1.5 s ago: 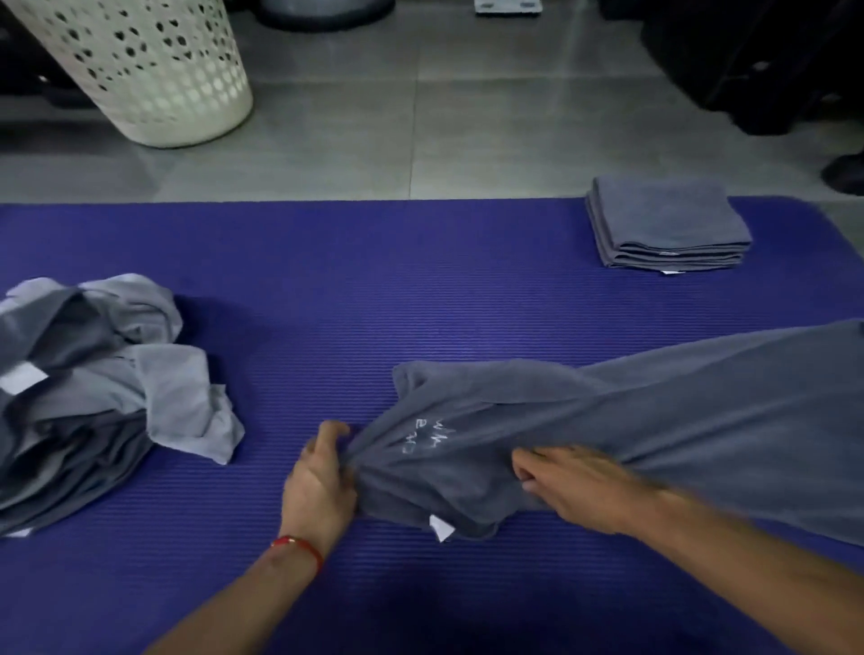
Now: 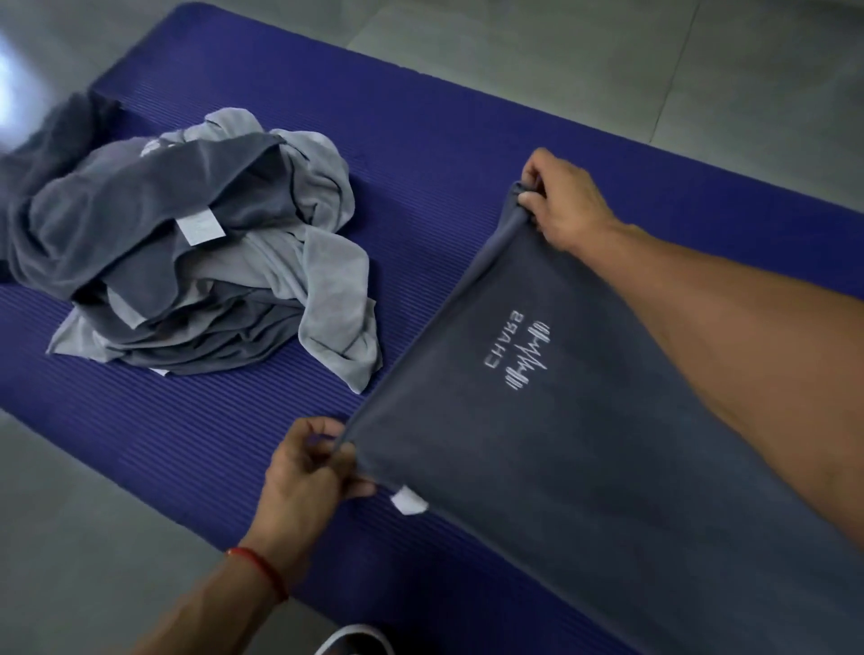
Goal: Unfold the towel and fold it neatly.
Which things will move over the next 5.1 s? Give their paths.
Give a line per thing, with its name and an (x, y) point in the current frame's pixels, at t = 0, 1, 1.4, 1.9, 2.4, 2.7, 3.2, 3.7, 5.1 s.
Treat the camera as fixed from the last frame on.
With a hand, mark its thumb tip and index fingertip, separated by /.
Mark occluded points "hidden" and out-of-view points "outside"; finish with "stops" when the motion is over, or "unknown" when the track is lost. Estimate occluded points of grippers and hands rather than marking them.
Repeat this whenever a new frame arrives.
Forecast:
dark gray towel with white logo: (648, 513) (675, 455) (748, 496) (733, 516) (722, 470) (751, 475) (749, 489) (736, 481) (734, 531)
light gray towel: (304, 257) (275, 219) (303, 249) stops
left hand: (347, 448)/(346, 437) (280, 317)/(299, 289) (391, 517)/(419, 472) (575, 635)/(595, 605) outside (848, 653)/outside outside outside (329, 409)/(339, 375)
right hand: (528, 192)/(531, 188) (574, 512)/(543, 480) (617, 638)/(606, 581) outside outside outside outside outside (411, 512)/(428, 465)

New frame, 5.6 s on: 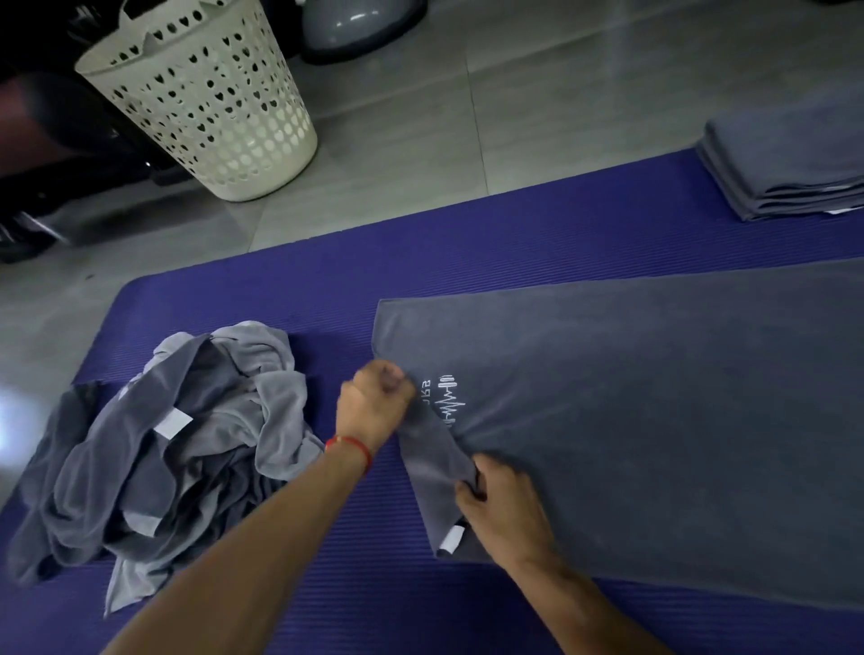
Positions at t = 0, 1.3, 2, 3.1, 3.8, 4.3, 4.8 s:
dark gray towel with white logo: (702, 432) (765, 404) outside outside outside outside (696, 98)
left hand: (407, 385)/(403, 380) (488, 249)/(484, 250) outside outside outside outside (367, 7)/outside
right hand: (457, 477)/(472, 491) (733, 462)/(755, 497) outside outside outside unknown

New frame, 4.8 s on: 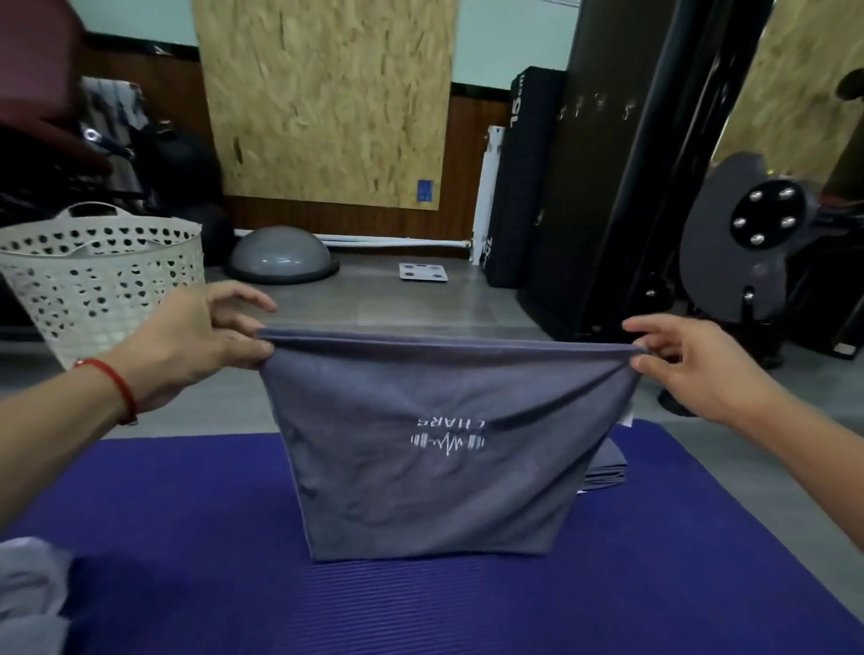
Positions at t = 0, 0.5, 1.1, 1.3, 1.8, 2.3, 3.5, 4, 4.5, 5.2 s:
dark gray towel with white logo: (439, 446) (439, 429) (419, 603) outside outside outside outside outside outside outside
left hand: (267, 352)/(275, 322) (282, 310)/(287, 304) outside outside outside (312, 520)/(303, 524) outside outside outside outside
right hand: (632, 360)/(616, 337) (588, 324)/(577, 319) outside outside outside (523, 536)/(501, 507) outside outside outside outside

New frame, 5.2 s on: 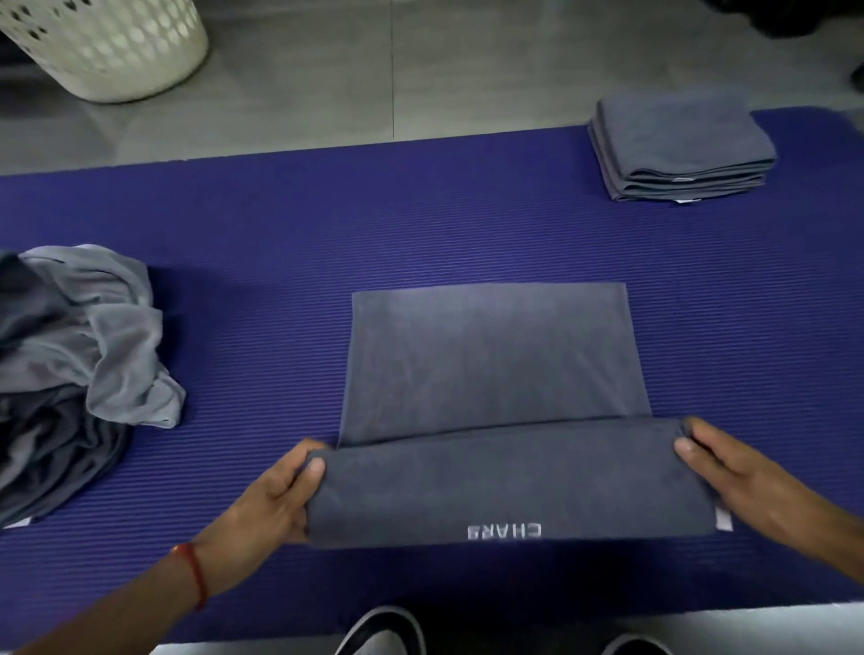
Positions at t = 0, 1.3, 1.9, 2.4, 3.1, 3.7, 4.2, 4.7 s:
dark gray towel with white logo: (499, 419) (496, 392) (501, 397) (500, 397) (483, 393) (418, 400) (421, 399) (419, 392)
left hand: (330, 462)/(344, 473) (344, 429)/(336, 416) (447, 429)/(465, 384) (456, 443)/(475, 395) (487, 389)/(496, 373) (355, 366)/(349, 353) (360, 367)/(341, 362) (457, 486)/(434, 419)
right hand: (683, 440)/(670, 453) (643, 408)/(666, 394) (632, 388)/(660, 412) (622, 400)/(652, 383) (565, 366)/(593, 327) (484, 455)/(449, 413) (476, 398)/(480, 348) (463, 420)/(493, 363)

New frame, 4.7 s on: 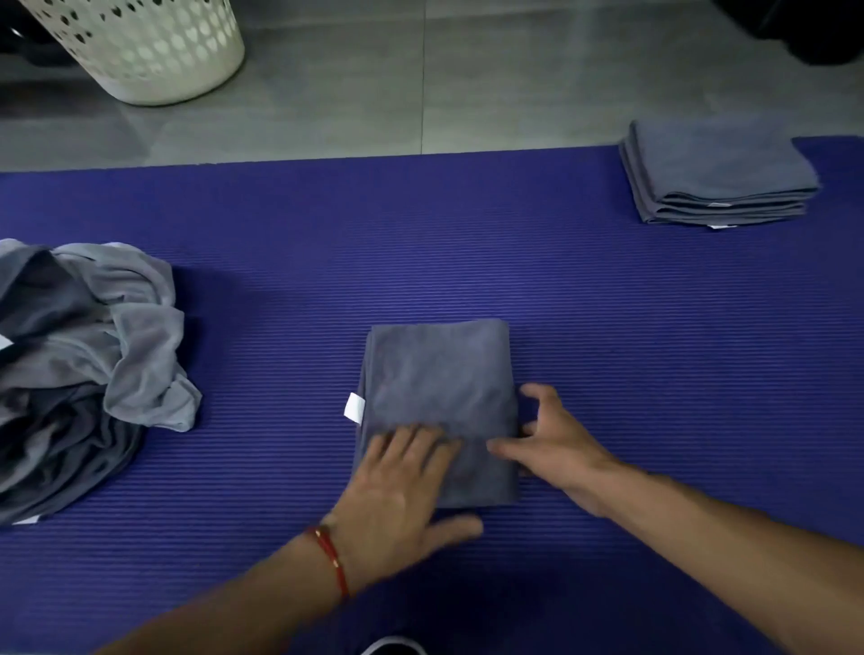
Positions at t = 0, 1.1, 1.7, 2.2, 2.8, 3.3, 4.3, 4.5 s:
dark gray towel with white logo: (437, 409) outside (841, 105) (738, 170) (753, 130) (731, 145) stops
left hand: (477, 514)/(454, 441) outside (767, 31)/(789, 1) (690, 125)/(697, 118) (683, 140)/(680, 137) (683, 158)/(665, 153) (461, 379)/(427, 293) (447, 386)/(429, 295)
right hand: (484, 443)/(516, 384) outside outside (772, 190)/(778, 196) (839, 108)/(828, 121) (805, 109)/(808, 124) (504, 370)/(487, 288) (497, 371)/(484, 289)

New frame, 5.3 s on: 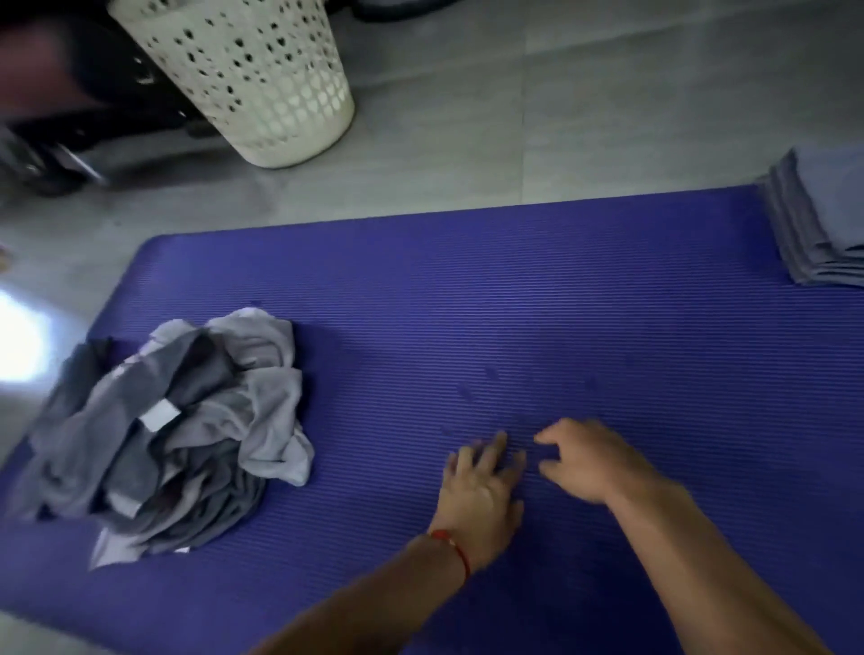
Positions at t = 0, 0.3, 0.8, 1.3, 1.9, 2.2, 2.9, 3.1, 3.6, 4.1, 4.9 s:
dark gray towel with white tag: (121, 419) (121, 419) (243, 394) (348, 394) (563, 428) (571, 439) (586, 432) (644, 440) (701, 538) (700, 531) (687, 510)
light gray towel: (257, 398) (257, 398) (257, 398) (257, 398) (257, 398) (344, 401) (355, 418) (360, 406) (357, 413) (298, 379) (320, 375)
left hand: (525, 502)/(524, 447) (224, 407)/(220, 366) (349, 396)/(375, 374) (442, 449)/(455, 383) (606, 542)/(634, 476) (413, 457)/(417, 383) (414, 487)/(395, 411) (412, 435)/(438, 393) (570, 459)/(583, 402) (354, 392)/(364, 373) (609, 413)/(643, 370)
right hand: (539, 455)/(531, 420) (385, 442)/(374, 431) (456, 458)/(418, 338) (839, 444)/(782, 429) (800, 619)/(778, 605) (761, 583)/(732, 557) (517, 350)/(511, 357) (680, 332)/(657, 334) (790, 575)/(801, 582) (740, 653)/(745, 531) outside

